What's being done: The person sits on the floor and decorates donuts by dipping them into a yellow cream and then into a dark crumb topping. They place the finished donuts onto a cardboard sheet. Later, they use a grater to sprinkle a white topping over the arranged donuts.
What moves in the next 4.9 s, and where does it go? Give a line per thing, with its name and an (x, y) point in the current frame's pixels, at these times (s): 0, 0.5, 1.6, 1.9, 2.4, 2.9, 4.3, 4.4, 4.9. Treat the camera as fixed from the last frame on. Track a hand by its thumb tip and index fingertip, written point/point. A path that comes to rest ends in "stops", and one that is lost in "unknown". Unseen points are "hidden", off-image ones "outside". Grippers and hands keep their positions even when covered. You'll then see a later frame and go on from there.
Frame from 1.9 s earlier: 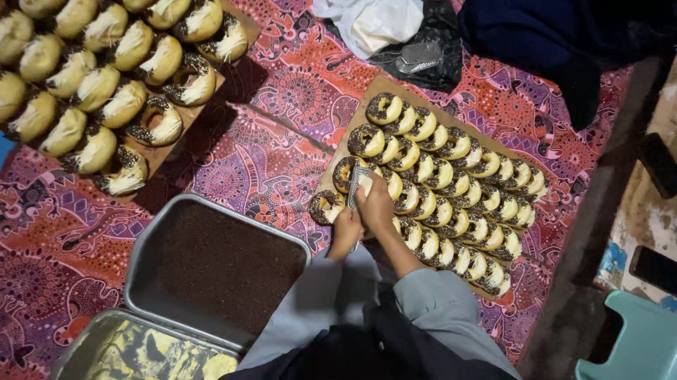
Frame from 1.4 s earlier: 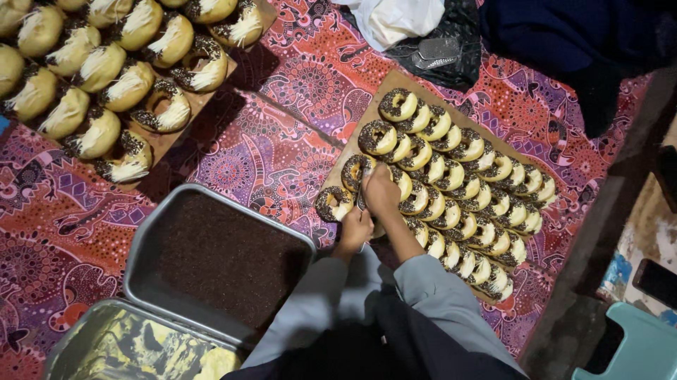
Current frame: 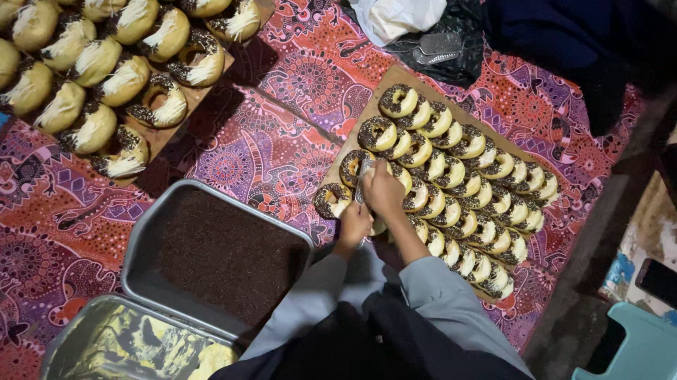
small metal hand grater: (363, 183) (373, 213) (386, 219) (395, 202) (391, 204) (413, 198) (420, 231) (426, 220) (424, 221)
pale piece of cheese: (368, 174) hidden (380, 175) (409, 186) (417, 186) (425, 187) (445, 201) (445, 210) (454, 214)
left hand: (366, 204)/(366, 214) (371, 231)/(374, 240) (387, 238)/(385, 245) (395, 224)/(391, 230) (395, 225)/(395, 231) (412, 220)/(409, 230) (415, 254)/(413, 259) (420, 242)/(414, 250) (423, 241)/(418, 247)
right hand: (369, 172)/(378, 168) (373, 166)/(382, 165) (389, 165)/(394, 165) (417, 175)/(418, 175) (403, 175)/(409, 176) (433, 188)/(434, 188) (456, 189)/(450, 189) (458, 199)/(455, 197) (439, 187)/(445, 189)

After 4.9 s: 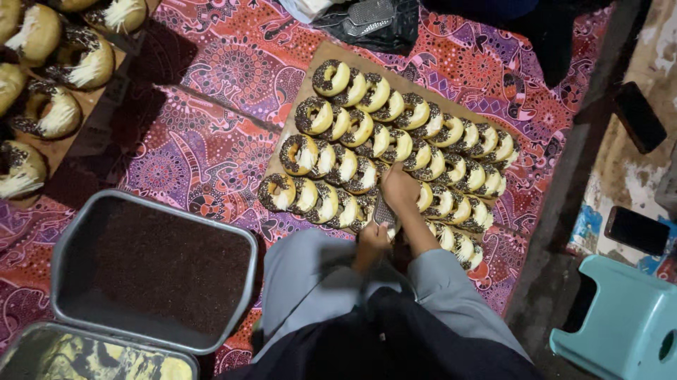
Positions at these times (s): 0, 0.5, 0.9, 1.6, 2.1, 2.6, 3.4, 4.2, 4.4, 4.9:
small metal hand grater: (383, 206) (389, 219) (385, 190) (398, 206) (394, 203) (409, 217) (413, 213) (418, 220) (412, 246) (411, 231)
pale piece of cheese: (408, 194) (417, 196) (414, 195) (409, 192) (419, 191) (429, 190) (428, 192) (427, 190) (426, 189) (468, 208)
left hand: (385, 226)/(381, 233) (385, 239)/(383, 248) (388, 208)/(383, 217) (399, 229)/(395, 236) (397, 223)/(394, 228) (405, 244)/(401, 241) (410, 234)/(408, 241) (413, 241)/(414, 244) (405, 263)/(407, 265) (404, 252)/(405, 260)
right hand: (390, 170)/(398, 170) (426, 182)/(419, 181) (396, 177)/(400, 177) (416, 178)/(414, 177) (404, 176)/(408, 175) (439, 176)/(432, 177) (435, 175)/(433, 178) (423, 172)/(428, 173) (437, 174)/(435, 178) (480, 196)/(471, 196)

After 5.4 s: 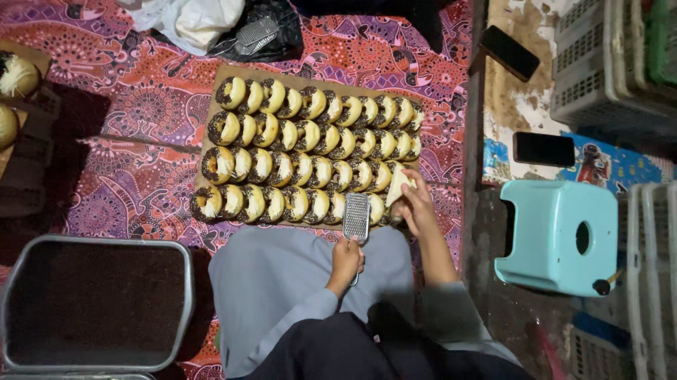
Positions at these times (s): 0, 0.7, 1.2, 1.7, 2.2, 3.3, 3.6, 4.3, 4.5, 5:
small metal hand grater: (357, 216) (357, 224) (353, 228) (359, 208) (365, 181) (380, 214) (383, 192) (384, 207) (385, 202) (398, 178)
pale piece of cheese: (398, 185) (410, 213) (408, 210) (391, 197) (369, 172) (393, 170) (393, 176) (405, 177) (409, 178) (403, 165)
left hand: (356, 237)/(358, 245) (355, 244)/(356, 258) (352, 246)/(354, 258) (358, 225)/(359, 237) (369, 200)/(371, 209) (378, 234)/(378, 243) (384, 212)/(382, 219) (384, 224)/(383, 234) (386, 221)/(384, 231) (402, 196)/(398, 204)
right hand: (403, 187)/(403, 173) (420, 210)/(404, 210) (414, 212)/(411, 208) (385, 201)/(390, 189) (368, 174)/(373, 167) (395, 164)/(394, 161) (392, 175)/(396, 170) (386, 169)/(391, 169) (413, 170)/(409, 169) (403, 165)/(410, 163)

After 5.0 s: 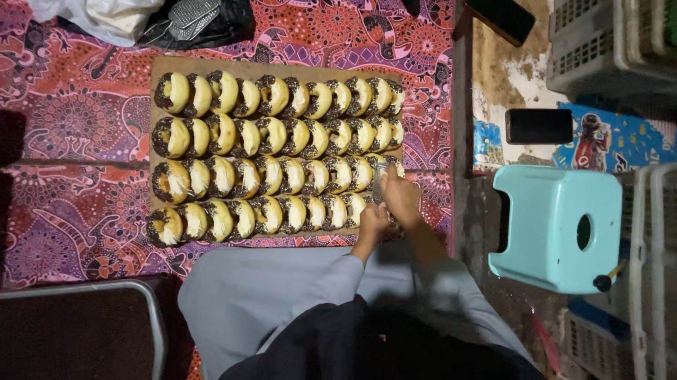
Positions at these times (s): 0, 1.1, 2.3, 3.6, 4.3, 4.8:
small metal hand grater: (380, 183) (394, 179) (255, 218) (204, 218) (232, 205) (246, 179)
pale piece of cheese: (384, 173) hidden (347, 199) (197, 172) hidden hidden
left hand: (384, 203)/(380, 210) (406, 196)/(403, 200) (255, 241)/(268, 254) (203, 237)/(211, 242) (241, 223)/(247, 230) (255, 201)/(261, 206)
right hand: (384, 174)/(391, 170) (399, 163)/(402, 162) (353, 190)/(347, 196) (198, 161)/(206, 163) (210, 172)/(219, 165) (238, 171)/(247, 164)

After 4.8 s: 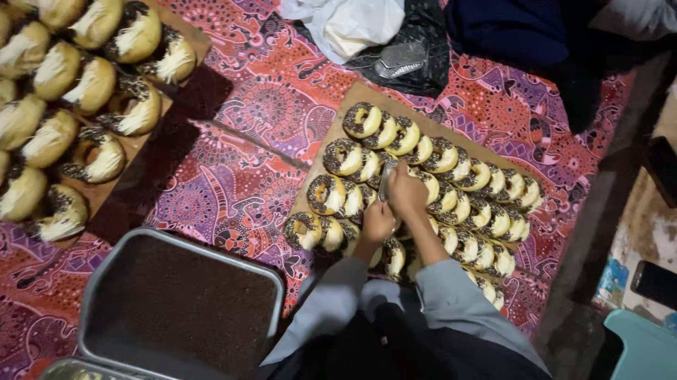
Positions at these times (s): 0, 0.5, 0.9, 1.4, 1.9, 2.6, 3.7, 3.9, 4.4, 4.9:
small metal hand grater: (386, 180) (394, 217) (402, 188) (406, 218) (424, 188) (427, 224) (440, 200) (436, 195) (442, 226) (454, 199)
pale piece of cheese: hidden hidden hidden hidden hidden (450, 194) (460, 188) (458, 187) (454, 185) (466, 186)
left hand: (387, 203)/(388, 210) (390, 232)/(394, 241) (402, 210)/(399, 219) (402, 236)/(400, 245) (424, 210)/(421, 217) (422, 245)/(420, 249) (439, 221)/(435, 228) (440, 221)/(436, 221) (434, 249)/(435, 254) (455, 218)/(451, 224)
right hand: (395, 171)/(401, 168) (396, 165)/(399, 166) (415, 184)/(418, 184) (413, 173)/(415, 173) (437, 181)/(442, 180) (458, 183)/(454, 186) (463, 184)/(464, 186) (453, 178)/(458, 179) (461, 175)/(461, 179) (470, 178)/(476, 179)

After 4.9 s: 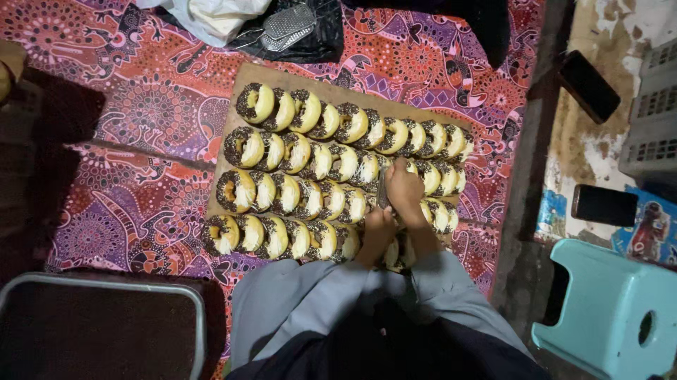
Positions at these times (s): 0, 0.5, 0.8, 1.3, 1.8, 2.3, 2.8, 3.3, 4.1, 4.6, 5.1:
small metal hand grater: (384, 187) (397, 207) (394, 181) (404, 221) (417, 177) (422, 213) (430, 170) (450, 204) (449, 176) (430, 241) (353, 252)
pale piece of cheese: (390, 173) (401, 172) (402, 171) (404, 170) hidden hidden hidden (449, 161) (457, 173) (463, 181) (455, 217)
left hand: (388, 207)/(387, 212) (396, 232)/(396, 239) (399, 203)/(396, 212) (402, 244)/(400, 249) (419, 202)/(416, 206) (418, 232)/(420, 236) (433, 190)/(430, 200) (453, 224)/(444, 227) (453, 193)/(448, 198) (426, 265)/(428, 278) (351, 276)/(358, 292)
right hand: (391, 165)/(398, 163) (405, 158)/(407, 163) (404, 166)/(410, 168) (410, 161)/(414, 167) (431, 162)/(436, 163) (430, 159)/(434, 161) (443, 151)/(450, 149) (455, 150)/(452, 152) (456, 154)/(461, 156) (469, 171)/(465, 179) (463, 202)/(456, 215)

